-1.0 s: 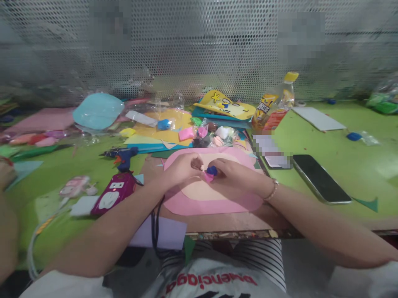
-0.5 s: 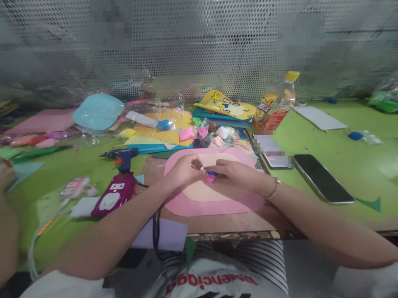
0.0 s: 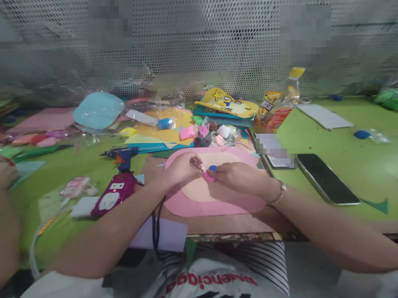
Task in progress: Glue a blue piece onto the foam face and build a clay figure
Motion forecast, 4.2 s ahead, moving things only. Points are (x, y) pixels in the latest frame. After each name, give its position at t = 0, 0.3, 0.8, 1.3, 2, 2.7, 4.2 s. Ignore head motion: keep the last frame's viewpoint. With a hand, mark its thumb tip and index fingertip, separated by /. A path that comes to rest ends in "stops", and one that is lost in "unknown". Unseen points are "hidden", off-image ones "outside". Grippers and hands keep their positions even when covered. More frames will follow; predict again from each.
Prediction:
left hand: (206, 174)/(203, 168) (204, 171)/(203, 168) (201, 172)/(200, 178) (197, 182)/(202, 172) (200, 175)/(206, 169) (203, 175)/(208, 168) (206, 168)/(202, 165)
right hand: (218, 179)/(211, 177) (219, 179)/(208, 177) (219, 181)/(211, 178) (219, 180)/(207, 177) (223, 178)/(216, 181) (223, 180)/(211, 181) (214, 182)/(206, 161)

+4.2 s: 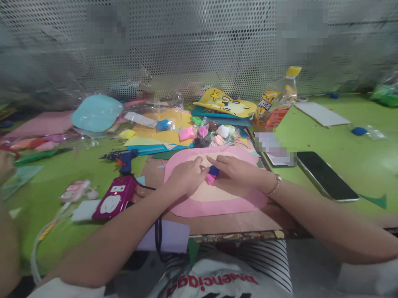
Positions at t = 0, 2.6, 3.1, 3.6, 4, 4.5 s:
left hand: (206, 168)/(203, 166) (217, 186)/(213, 163) (219, 181)/(212, 168) unknown

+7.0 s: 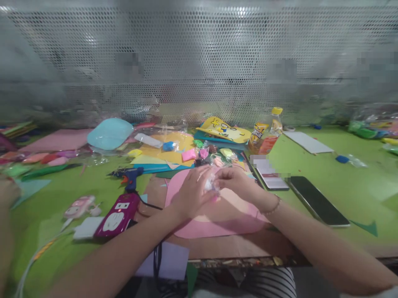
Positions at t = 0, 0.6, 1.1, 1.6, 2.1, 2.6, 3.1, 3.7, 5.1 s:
small plastic bag of white clay: (210, 183) (210, 188) (211, 187) (210, 189) (210, 188) (211, 191) (212, 191) (211, 185) (213, 179)
left hand: (218, 193)/(214, 167) (220, 199)/(216, 178) (219, 199)/(216, 178) (218, 196)/(217, 186) (213, 196)/(216, 185) (209, 200)/(220, 184) (212, 200)/(221, 185) (211, 190)/(209, 189) (219, 191)/(214, 192)
right hand: (214, 184)/(216, 184) (214, 188)/(219, 195) (215, 191)/(221, 199) (215, 192)/(219, 200) (218, 192)/(220, 202) (217, 194)/(218, 200) (215, 194)/(217, 201) (216, 192)/(225, 202) (217, 186)/(221, 196)

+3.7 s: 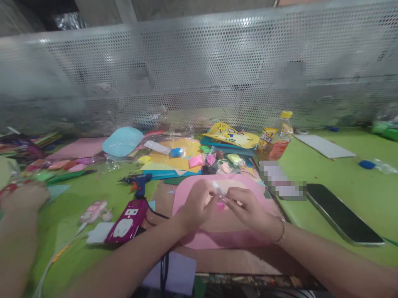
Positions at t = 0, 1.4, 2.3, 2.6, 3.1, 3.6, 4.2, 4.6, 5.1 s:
small plastic bag of white clay: (218, 193) (220, 187) (216, 191) (217, 189) (216, 186) (214, 184) (218, 190) (217, 189) (218, 186)
left hand: (219, 198)/(216, 197) (227, 199)/(221, 200) (223, 203)/(219, 199) (224, 200)/(219, 198) (216, 195)/(218, 201) (215, 192)/(217, 198) (214, 192)/(217, 202) (212, 194)/(216, 201) (219, 194)/(216, 200)
right hand: (223, 200)/(233, 211) (224, 194)/(228, 205) (224, 196)/(225, 204) (221, 195)/(223, 203) (222, 197)/(224, 205) (225, 196)/(228, 205) (225, 201)/(229, 212) (221, 199)/(226, 210) (221, 195)/(225, 204)

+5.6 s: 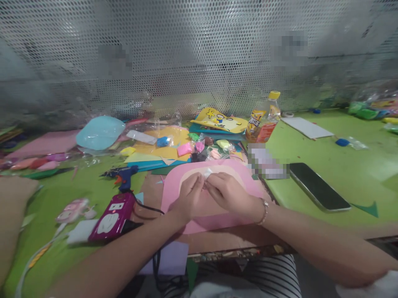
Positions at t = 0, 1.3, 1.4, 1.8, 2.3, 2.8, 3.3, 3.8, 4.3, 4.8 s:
small plastic bag of white clay: (207, 175) (208, 181) (209, 181) (207, 181) (208, 184) (209, 186) (208, 186) (207, 183) (209, 186) (208, 186)
left hand: (203, 176)/(201, 190) (219, 195)/(207, 169) (220, 194)/(211, 168) (217, 191)/(210, 172) (218, 191)/(213, 173) (218, 193)/(213, 178) (219, 191)/(213, 181) (216, 186)/(212, 178) (218, 190)/(214, 183) (218, 189)/(215, 181)
right hand: (208, 186)/(210, 194) (214, 176)/(220, 185) (215, 176)/(220, 184) (218, 175)/(220, 179) (216, 180)/(209, 177) (213, 185)/(212, 189) (213, 183)/(210, 186) (214, 180)/(210, 178) (213, 183)/(214, 188) (214, 184)/(211, 185)

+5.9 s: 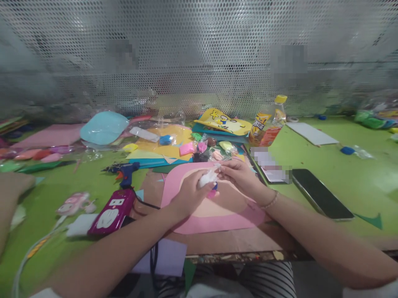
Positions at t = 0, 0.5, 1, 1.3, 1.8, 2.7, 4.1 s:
small plastic bag of white clay: (208, 177) (210, 182) (209, 181) (203, 172) (192, 165) hidden hidden
tiny piece of white clay: hidden (227, 170) (223, 165) (222, 165) (213, 167) (213, 170) (204, 176)
left hand: (214, 182)/(211, 173) (215, 185)/(212, 176) (215, 185)/(212, 176) (206, 178)/(203, 166) (191, 176)/(194, 162) (184, 180)/(191, 169) (198, 181)/(200, 181)
right hand: (220, 169)/(218, 169) (225, 163)/(230, 170) (224, 169)/(223, 161) (222, 167)/(220, 167) (218, 171)/(213, 167) (218, 172)/(216, 168) (207, 185)/(203, 185)

